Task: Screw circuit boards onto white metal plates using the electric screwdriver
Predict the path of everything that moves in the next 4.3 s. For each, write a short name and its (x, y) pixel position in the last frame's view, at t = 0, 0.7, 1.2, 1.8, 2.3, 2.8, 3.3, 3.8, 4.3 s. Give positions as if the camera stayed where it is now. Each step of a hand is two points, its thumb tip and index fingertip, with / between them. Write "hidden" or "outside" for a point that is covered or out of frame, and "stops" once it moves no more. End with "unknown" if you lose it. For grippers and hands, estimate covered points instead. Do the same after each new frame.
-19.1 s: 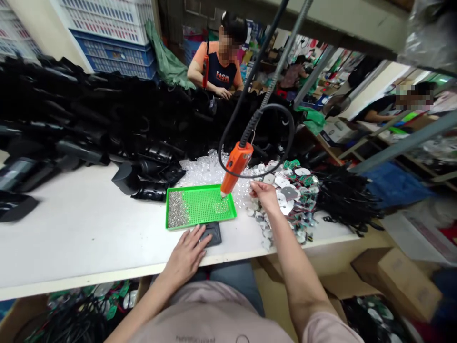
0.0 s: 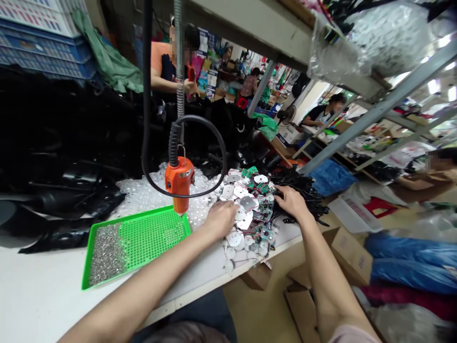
white metal plate with wired circuit board: hidden (252, 206) (252, 173) (273, 169) (244, 182) (229, 202) (233, 207) (234, 198) (238, 198)
left hand: (234, 215)/(239, 210) (254, 213)/(251, 205) (255, 173)/(257, 174) (278, 164)/(267, 173) (248, 178)/(241, 187) (236, 196)/(227, 206) (237, 200)/(229, 206) (241, 198)/(227, 199) (246, 199)/(232, 199)
right hand: (274, 195)/(277, 191) (281, 200)/(280, 201) (298, 165)/(297, 168) (298, 208)/(296, 202) (302, 206)/(299, 208) (278, 184)/(279, 182) unknown

